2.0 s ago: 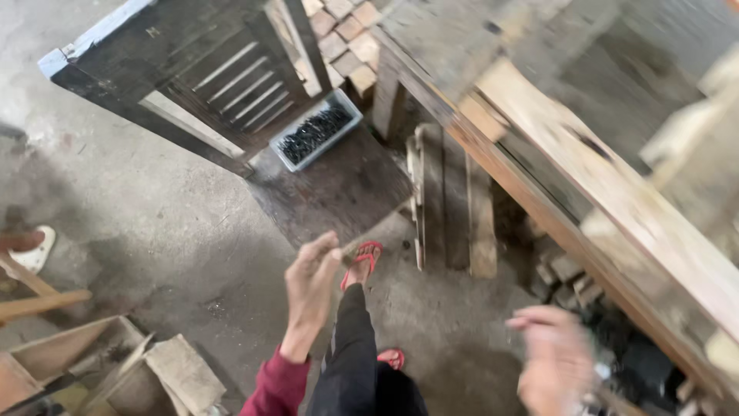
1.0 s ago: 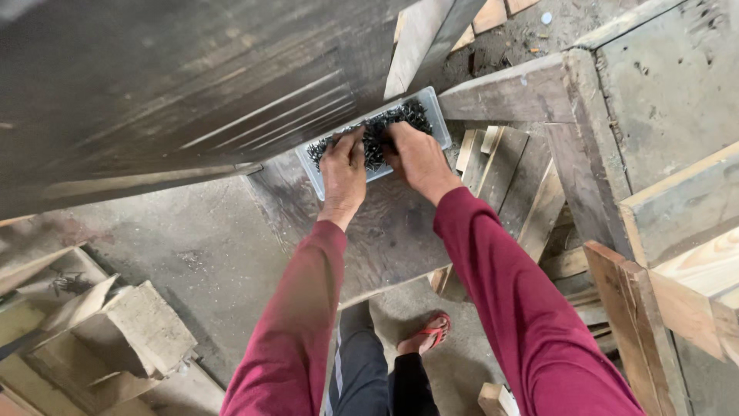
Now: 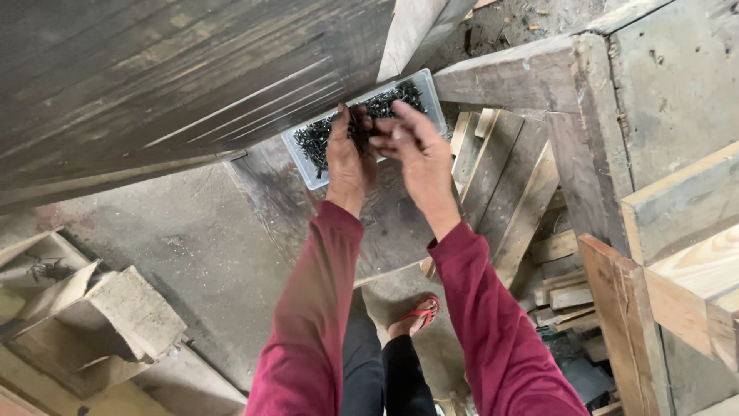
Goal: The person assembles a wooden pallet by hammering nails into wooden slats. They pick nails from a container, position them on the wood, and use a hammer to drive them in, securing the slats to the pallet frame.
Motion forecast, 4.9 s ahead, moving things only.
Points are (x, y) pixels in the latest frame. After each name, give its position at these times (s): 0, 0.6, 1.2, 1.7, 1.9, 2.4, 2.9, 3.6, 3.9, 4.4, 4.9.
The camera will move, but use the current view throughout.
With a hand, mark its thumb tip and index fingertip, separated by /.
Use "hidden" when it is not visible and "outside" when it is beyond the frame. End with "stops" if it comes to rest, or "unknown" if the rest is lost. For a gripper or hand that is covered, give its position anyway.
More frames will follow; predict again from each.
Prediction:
handful of dark nails: (359, 129) (340, 150) (333, 155) (348, 161) (336, 169) (352, 165) (354, 175) outside outside outside outside
left hand: (340, 106)/(361, 113) (327, 110)/(348, 125) (321, 120)/(335, 135) (349, 131)/(362, 145) (335, 131)/(351, 149) (349, 136)/(370, 142) (349, 145)/(368, 160) outside outside outside outside
right hand: (397, 134)/(396, 106) (383, 131)/(380, 118) (364, 158)/(366, 131) (375, 144)/(370, 144) (413, 130)/(412, 128) (383, 130)/(385, 124) (391, 128)/(394, 123) outside outside outside outside

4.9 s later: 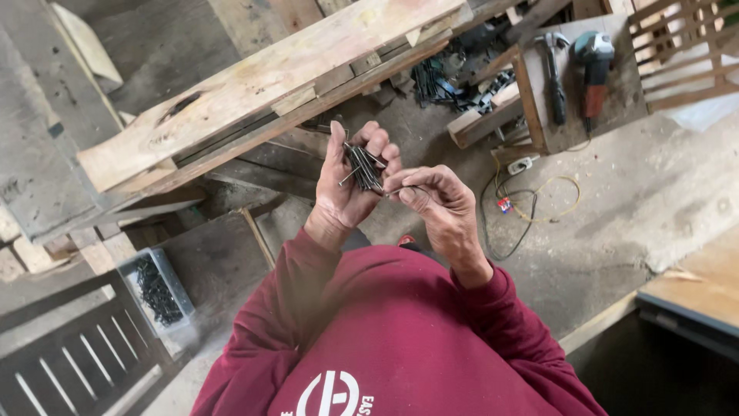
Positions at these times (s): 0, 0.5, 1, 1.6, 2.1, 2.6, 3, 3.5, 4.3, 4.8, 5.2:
claw hammer with black grip: (554, 76) (554, 76) (554, 76) (554, 76) (554, 76) (554, 76) (554, 76) (578, 146) (595, 99) (571, 96) (619, 63)
handful of dark nails: (364, 168) (378, 144) (457, 154) (569, 191) (562, 163) (530, 132) (489, 23) (478, 40) (506, 45) (506, 49) (507, 59)
left hand: (330, 126)/(370, 132) (358, 120)/(381, 139) (437, 131)/(466, 145) (551, 154)/(578, 161) (545, 130)/(569, 137) (542, 113)/(542, 108) (500, 16)/(493, 28) (486, 40)/(483, 42) (523, 39)/(518, 41) (528, 51)/(523, 54) (528, 66)/(521, 67)
right hand: (405, 193)/(407, 182) (376, 160)/(378, 144) (476, 160)/(485, 151) (648, 149)/(637, 151) (610, 145)/(601, 137) (565, 110)/(556, 107) (591, 123)/(594, 118) (561, 174)/(565, 174) (572, 159)/(573, 151) (552, 150)/(553, 155) (593, 128)/(585, 136)

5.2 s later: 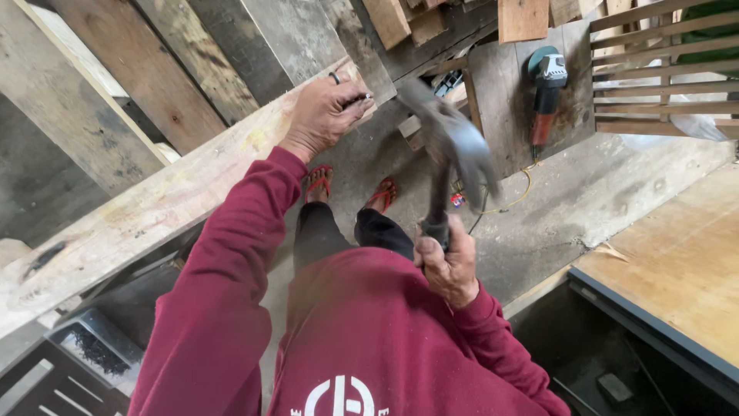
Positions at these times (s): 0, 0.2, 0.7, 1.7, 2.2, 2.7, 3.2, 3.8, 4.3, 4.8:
claw hammer with black grip: (440, 185) (419, 176) (429, 189) (473, 308) (406, 315) (322, 293) (268, 325) outside outside outside
handful of dark nails: (343, 90) (341, 91) (339, 98) (290, 71) (290, 67) (282, 55) (270, 67) (79, 386) outside outside
left hand: (371, 103)/(366, 100) (369, 106)/(366, 101) (362, 108)/(362, 105) (297, 57)/(296, 46) (295, 57)/(285, 38) (290, 35)/(291, 41) (279, 48)/(284, 45) (39, 383)/(63, 381) outside outside
right hand: (425, 235)/(425, 227) (408, 223)/(416, 222) (419, 225)/(421, 229) (461, 213)/(446, 198) (428, 193)/(427, 186) (419, 183)/(431, 175) (436, 206)/(439, 210) (221, 247)/(232, 237) (81, 335)/(109, 323) (72, 341)/(102, 326)

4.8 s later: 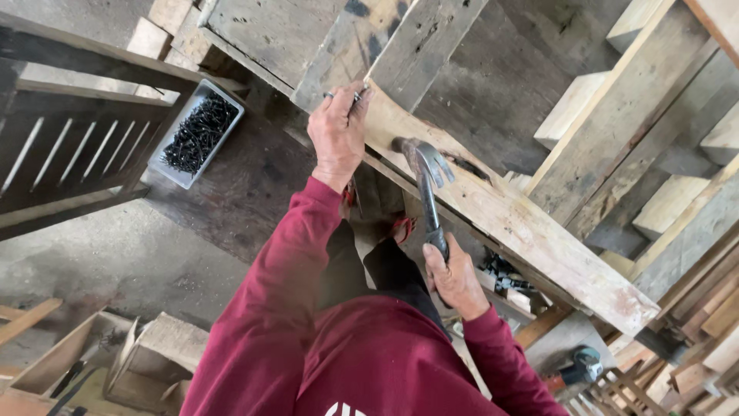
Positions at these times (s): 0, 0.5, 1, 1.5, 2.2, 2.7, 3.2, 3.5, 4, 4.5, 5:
claw hammer with black grip: (428, 208) (458, 194) (495, 174) (512, 183) (457, 124) (590, 122) (512, 176) (515, 188) (460, 179) (455, 177) (426, 193)
handful of dark nails: (344, 99) (349, 102) (332, 117) (369, 151) (364, 151) (361, 159) (369, 157) (350, 142) (340, 121) (338, 121) (330, 122)
left hand: (366, 96)/(359, 88) (374, 101)/(369, 92) (354, 104)/(352, 100) (393, 139)/(381, 127) (381, 139)/(371, 130) (381, 146)/(369, 138) (388, 143)/(376, 135) (367, 143)/(358, 135) (351, 127)/(332, 124) (349, 128)/(332, 123) (343, 125)/(334, 120)
right hand: (426, 249)/(432, 257) (444, 247)/(442, 241) (478, 226)/(469, 225) (521, 218)/(490, 238) (476, 152)/(480, 172) (604, 137)/(560, 160) (538, 168)/(509, 195) (517, 215)/(489, 227) (470, 208)/(449, 223) (468, 193)/(444, 213) (424, 230)/(434, 233)

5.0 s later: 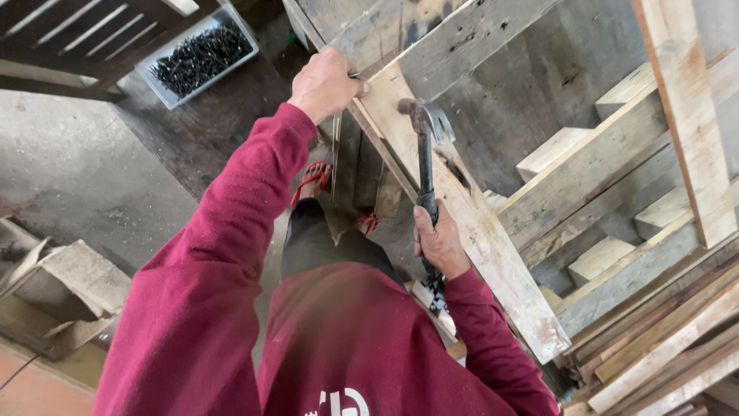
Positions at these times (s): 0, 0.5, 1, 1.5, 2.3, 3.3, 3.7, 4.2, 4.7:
claw hammer with black grip: (425, 176) (594, 211) (660, 269) (650, 252) (416, 140) (474, 329) (443, 339) (476, 304) (474, 300)
handful of dark nails: (352, 76) hidden hidden hidden hidden (491, 267) (485, 302) (474, 275) (475, 274)
left hand: (367, 83)/(356, 75) (354, 48)/(354, 55) (359, 47)/(358, 52) (363, 44)/(359, 51) (343, 38)/(336, 42) (505, 270)/(504, 270) (486, 306)/(494, 297) (469, 281)/(496, 276) (472, 275)/(496, 278)
right hand: (416, 210)/(419, 216) (482, 262)/(484, 229) (534, 258)/(544, 214) (570, 291)/(563, 214) (422, 176)/(423, 183) (445, 345)/(436, 341) (426, 349)/(418, 352) (473, 301)/(463, 309) (473, 299)/(464, 309)

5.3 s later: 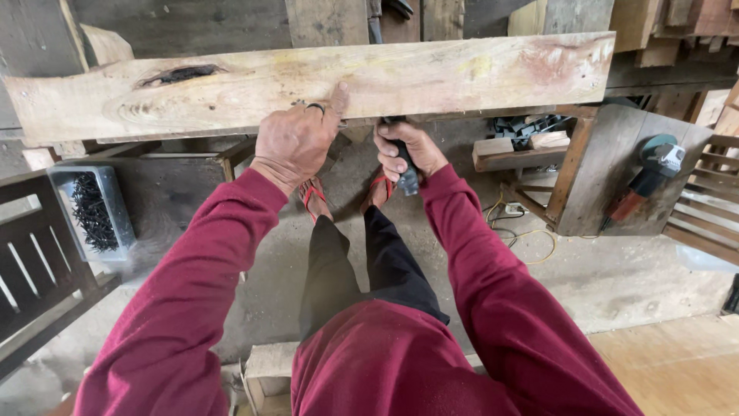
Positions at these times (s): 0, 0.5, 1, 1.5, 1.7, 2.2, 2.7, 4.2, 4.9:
claw hammer with black grip: (388, 118) (442, 170) (594, 79) (598, 115) (495, 161) (330, 214) (238, 153) (340, 157) (350, 130)
handful of dark nails: (314, 110) (302, 52) (281, 32) (270, 13) (241, 11) (146, 82) (97, 122) (264, 40) (260, 9)
left hand: (330, 124)/(341, 82) (333, 48)/(300, 16) (319, 40)/(281, 6) (286, 17)/(274, 8) (253, 8)/(261, 10) (129, 14)/(145, 17) (96, 82)/(95, 81) (287, 52)/(285, 40) (285, 20)/(278, 18)
right hand: (386, 129)/(388, 139) (425, 202)/(428, 217) (553, 126)/(563, 129) (538, 161)/(548, 162) (453, 219)/(462, 213) (308, 266)/(318, 261) (256, 206)/(278, 184) (326, 195)/(323, 199) (336, 182)/(336, 182)

